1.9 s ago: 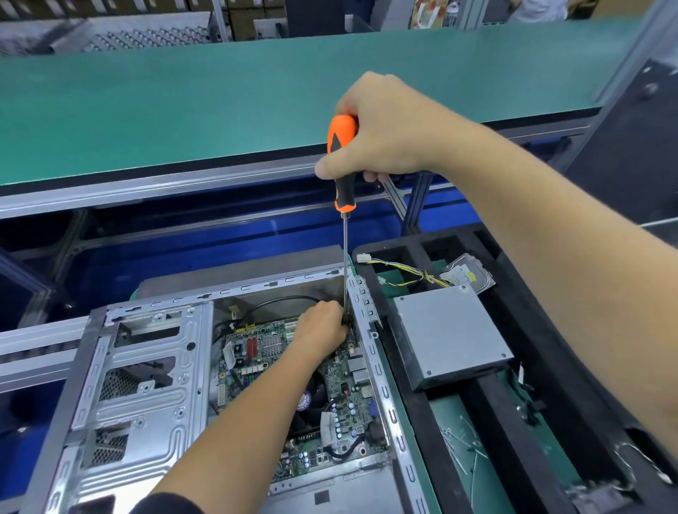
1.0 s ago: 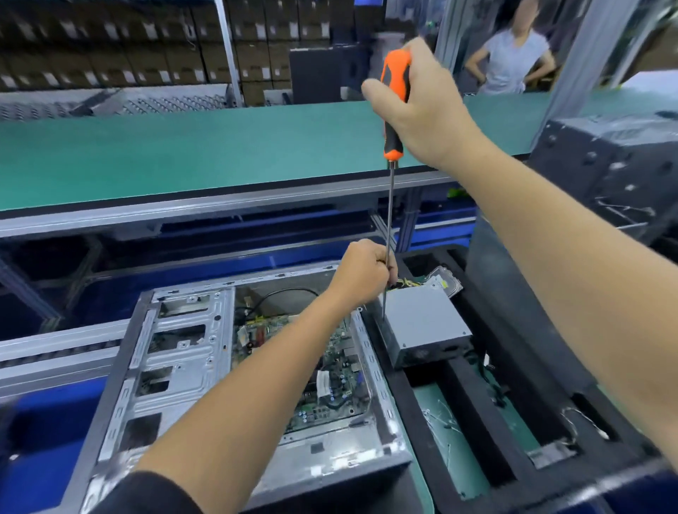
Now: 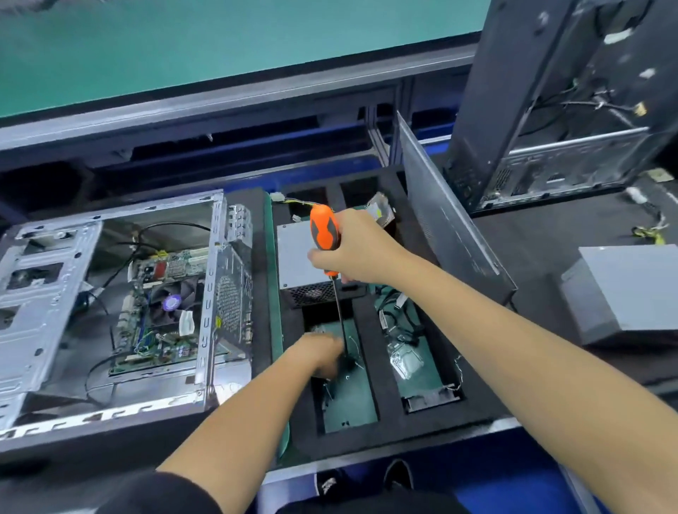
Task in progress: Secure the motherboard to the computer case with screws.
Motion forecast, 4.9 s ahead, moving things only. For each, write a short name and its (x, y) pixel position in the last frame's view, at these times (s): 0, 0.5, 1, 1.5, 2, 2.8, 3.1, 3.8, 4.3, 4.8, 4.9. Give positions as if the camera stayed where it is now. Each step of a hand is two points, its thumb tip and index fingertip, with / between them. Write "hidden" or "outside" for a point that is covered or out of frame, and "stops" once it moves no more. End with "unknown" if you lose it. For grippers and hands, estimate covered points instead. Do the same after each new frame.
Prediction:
orange and black screwdriver: (332, 271) (331, 292) (337, 296) (344, 305) (347, 304) (337, 229) (353, 118) (346, 60) (340, 57) (342, 42) (345, 32)
small screw: hidden hidden hidden hidden hidden hidden (345, 290) (318, 253) (311, 247) stops
left hand: (327, 365)/(326, 355) (329, 370)/(334, 365) (341, 387)/(345, 366) (350, 414)/(354, 383) (346, 400)/(357, 385) (343, 333)/(347, 333) (346, 298)/(352, 294) (316, 256)/(323, 256) (312, 252)/(319, 249) (309, 250)/(315, 244) (308, 248)/(315, 242)
right hand: (316, 251)/(338, 244) (318, 276)/(336, 273) (322, 278)/(340, 277) (331, 288)/(348, 287) (330, 286)/(349, 287) (316, 205)/(344, 207) (334, 84)/(360, 90) (333, 21)/(355, 36) (326, 14)/(348, 33) outside/(352, 13) outside

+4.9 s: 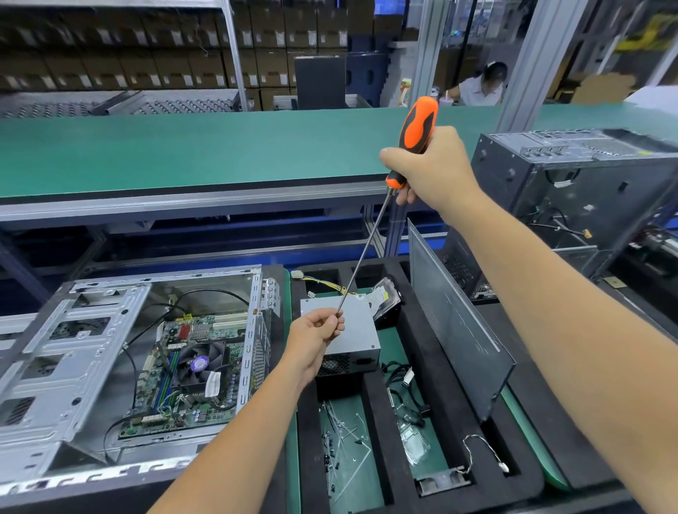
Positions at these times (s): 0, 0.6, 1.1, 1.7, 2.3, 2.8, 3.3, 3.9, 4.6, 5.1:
orange and black screwdriver: (396, 179) (399, 170) (376, 165) (163, 169) (186, 224) (209, 232) (213, 239) (220, 238) stops
small screw: (338, 315) (336, 312) (332, 306) (204, 319) hidden hidden hidden hidden hidden hidden
left hand: (335, 320)/(342, 315) (334, 316)/(343, 305) (330, 304)/(340, 302) (205, 305)/(210, 306) (232, 312)/(238, 315) (246, 328)/(253, 320) (254, 334)/(258, 329) stops
right hand: (390, 154)/(404, 163) (391, 143)/(403, 156) (359, 127)/(381, 135) (120, 125)/(153, 124) (164, 199)/(188, 197) (192, 209)/(214, 208) (197, 219)/(220, 218) (205, 218)/(227, 217) (201, 220)/(217, 211) (205, 225)/(223, 207)

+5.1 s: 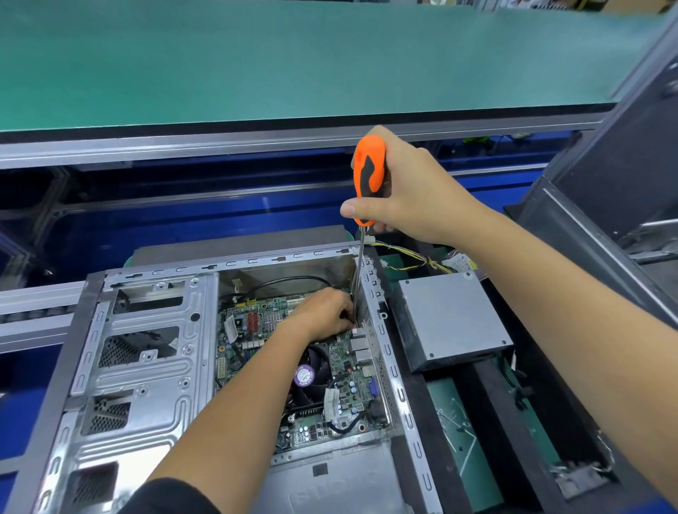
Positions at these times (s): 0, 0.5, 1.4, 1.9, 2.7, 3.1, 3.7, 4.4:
orange and black screwdriver: (363, 221) (364, 220) (367, 233) (369, 235) (368, 231) (362, 230) (369, 227) (342, 232)
right hand: (339, 203)/(364, 172) (345, 182)/(353, 160) (354, 188)/(377, 191) (375, 199)/(363, 229) (377, 191)/(373, 195) (365, 194)/(361, 212) (381, 200)/(364, 202) (327, 213)/(342, 208)

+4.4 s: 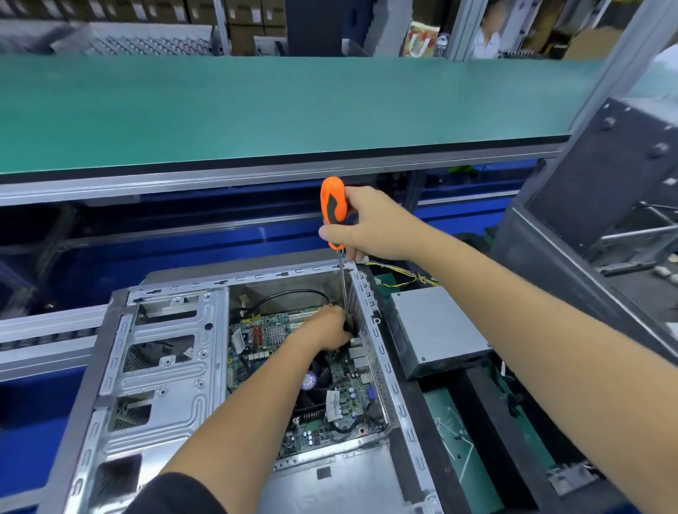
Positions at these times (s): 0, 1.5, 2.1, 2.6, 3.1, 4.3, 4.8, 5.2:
orange and black screwdriver: (337, 244) (376, 254) (320, 265) (342, 273) (384, 318) (365, 360) (383, 348) (354, 333)
open metal computer case with motherboard: (249, 397) (245, 417) (238, 414) (239, 402) (257, 406) (232, 418) (225, 405) (225, 405)
left hand: (347, 332)/(341, 327) (369, 291)/(352, 284) unknown
right hand: (324, 229)/(337, 224) (359, 265)/(374, 260) (323, 264)/(324, 260) (349, 271)/(352, 267) (393, 316)/(390, 306) (358, 357)/(372, 370) (370, 315)/(369, 321) (349, 343)/(352, 357)

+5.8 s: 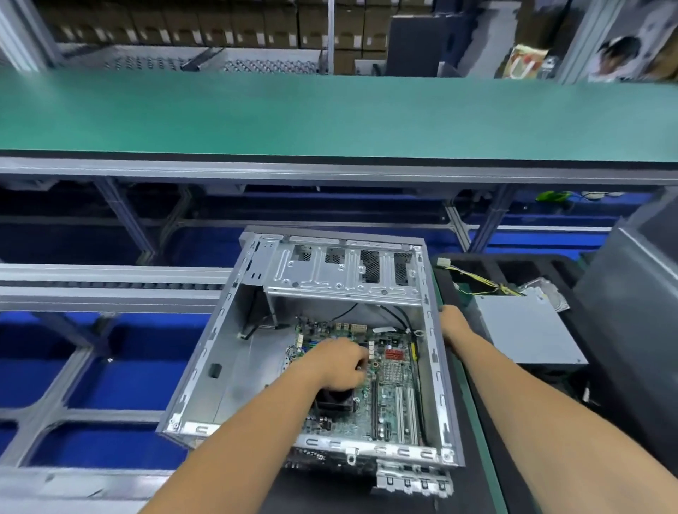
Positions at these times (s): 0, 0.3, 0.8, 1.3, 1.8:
left hand: (364, 370)/(357, 368) (367, 370)/(361, 370) (369, 368)/(364, 370) (376, 359)/(379, 361) (377, 360)/(374, 361)
right hand: (426, 311)/(424, 319) (399, 282)/(422, 277) (412, 271)/(425, 268) (411, 259)/(422, 258) (411, 259)/(423, 256)

